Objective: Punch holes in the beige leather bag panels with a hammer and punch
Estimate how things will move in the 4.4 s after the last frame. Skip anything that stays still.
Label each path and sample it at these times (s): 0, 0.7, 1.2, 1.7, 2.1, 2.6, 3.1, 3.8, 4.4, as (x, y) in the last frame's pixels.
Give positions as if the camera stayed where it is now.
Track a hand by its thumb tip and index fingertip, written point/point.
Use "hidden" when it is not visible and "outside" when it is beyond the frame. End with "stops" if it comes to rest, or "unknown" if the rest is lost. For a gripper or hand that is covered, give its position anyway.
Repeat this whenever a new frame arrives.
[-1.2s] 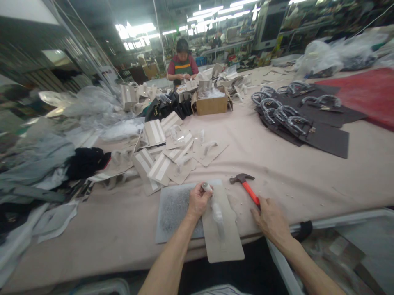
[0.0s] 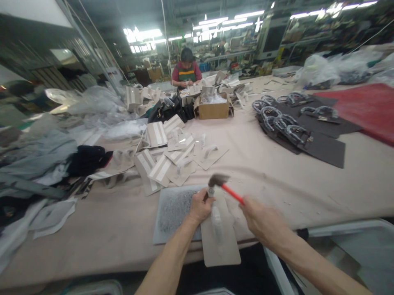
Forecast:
red-handled claw hammer: (241, 201) (246, 197) (257, 207) (257, 207) (257, 207) (255, 204) (251, 212) (255, 191) (240, 211)
metal hole punch: (211, 193) (211, 192) (205, 189) (200, 186) (203, 190) (205, 191) (206, 191) (209, 193) (209, 196)
left hand: (213, 198)/(215, 194) (214, 198)/(214, 195) (213, 193)/(209, 187) (207, 189)/(204, 185) (209, 192)/(207, 189) (209, 194)/(209, 191) (209, 196)/(210, 192) (211, 199)/(212, 198) (211, 199)/(212, 194)
right hand: (245, 198)/(249, 205) (247, 200)/(248, 205) (220, 224)/(209, 220) (213, 213)/(216, 206) (205, 220)/(213, 205) (251, 206)/(257, 204) (240, 205)/(244, 207) (248, 195)/(251, 204) (238, 209)/(243, 217)

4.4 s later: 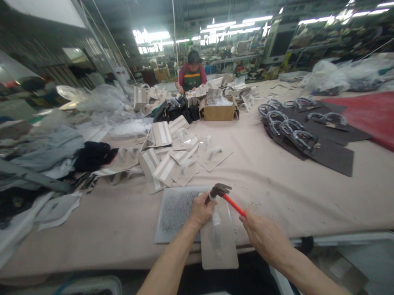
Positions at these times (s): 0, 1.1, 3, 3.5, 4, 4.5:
red-handled claw hammer: (244, 215) (259, 213) stops
metal hole punch: (212, 198) (191, 182) (186, 194) stops
beige bag panel with handle: (215, 156) (215, 156) (215, 156) (215, 156) (207, 157) (215, 218)
left hand: (214, 201)/(215, 197) (197, 184)/(194, 181) (190, 196)/(188, 191) (191, 195)/(190, 192) (191, 194)/(189, 191) (190, 194)/(186, 190)
right hand: (243, 213)/(247, 221) (223, 215)/(217, 214) unknown

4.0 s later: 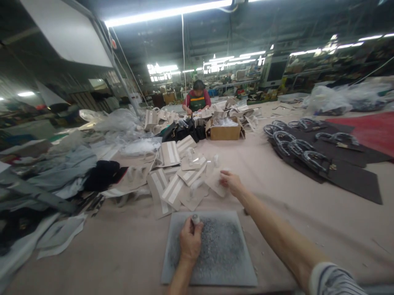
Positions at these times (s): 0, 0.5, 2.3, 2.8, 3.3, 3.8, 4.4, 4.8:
red-handled claw hammer: (247, 213) (247, 213) (281, 254) (283, 231) (278, 240) (275, 246) (280, 250) (280, 250)
metal hole punch: (195, 220) (193, 220) (219, 219) (223, 221) (223, 222) (222, 222) (198, 202) (211, 216)
beige bag panel with handle: (216, 180) (230, 254) (233, 264) (233, 264) (233, 264) (233, 264) (230, 260) (238, 270)
left hand: (201, 222)/(198, 218) (200, 223)/(195, 217) (225, 222)/(223, 218) (226, 227)/(227, 223) (226, 228)/(227, 226) (227, 229)/(226, 227) (207, 205)/(203, 203) (220, 221)/(215, 214)
right hand: (220, 176)/(219, 173) (233, 260)/(229, 238) (278, 255)/(276, 252) (269, 232)/(273, 243) unknown

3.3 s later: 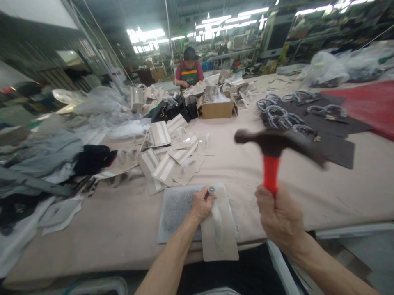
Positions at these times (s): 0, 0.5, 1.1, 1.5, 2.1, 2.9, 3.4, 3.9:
red-handled claw hammer: (256, 201) (255, 206) (259, 209) (259, 209) (259, 209) (256, 213) (247, 196) (249, 203)
metal hole punch: (211, 192) (211, 192) (187, 176) (201, 188) (210, 189) (213, 191) stops
left hand: (214, 196)/(215, 195) (215, 197)/(214, 196) (196, 178)/(193, 177) (208, 191)/(204, 186) (216, 192)/(214, 189) (219, 197)/(219, 193) (218, 198)/(218, 196) (219, 199)/(219, 197)

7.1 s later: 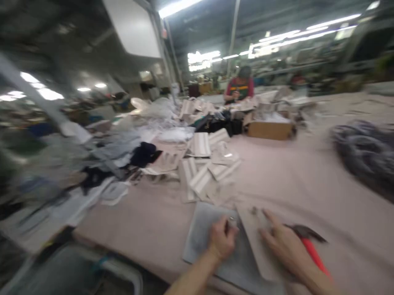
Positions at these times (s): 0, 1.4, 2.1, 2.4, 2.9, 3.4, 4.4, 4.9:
red-handled claw hammer: (317, 261) (317, 261) outside outside (346, 285) (336, 290) outside outside
metal hole punch: (231, 223) (258, 228) (263, 234) (265, 235) (266, 239) (265, 236) (243, 205) (265, 230)
beige bag panel with handle: (262, 239) (268, 281) (270, 289) (270, 289) (270, 289) (270, 289) (277, 289) (278, 291)
left hand: (228, 220)/(225, 216) (269, 237)/(264, 232) (267, 243)/(268, 238) (268, 245)/(269, 243) (268, 245)/(268, 244) (268, 246)/(270, 242) (255, 215)/(248, 206) (273, 240)/(270, 234)
right hand: (256, 223)/(258, 210) (263, 283)/(260, 280) (320, 286)/(325, 277) outside (341, 286)/outside outside (277, 273)/(280, 261) (267, 269)/(269, 259)

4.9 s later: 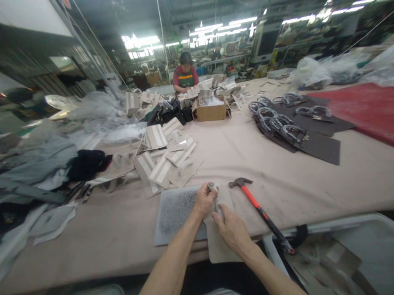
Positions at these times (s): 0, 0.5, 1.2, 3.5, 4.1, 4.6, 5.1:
red-handled claw hammer: (258, 207) (255, 204) (243, 195) (262, 213) stops
metal hole punch: (212, 187) (212, 187) (215, 190) (192, 193) (191, 194) (192, 193) (193, 193)
beige bag panel with handle: (223, 221) (224, 223) (224, 223) (243, 198) (224, 197) hidden hidden
left hand: (217, 191)/(215, 188) (218, 190)/(216, 188) (218, 195)/(219, 192) (197, 195)/(197, 193) (197, 196)/(197, 193) unknown
right hand: (216, 212)/(218, 205) (252, 205)/(254, 201) (242, 198)/(245, 204) (242, 188)/(230, 191) (222, 185)/(209, 187) unknown

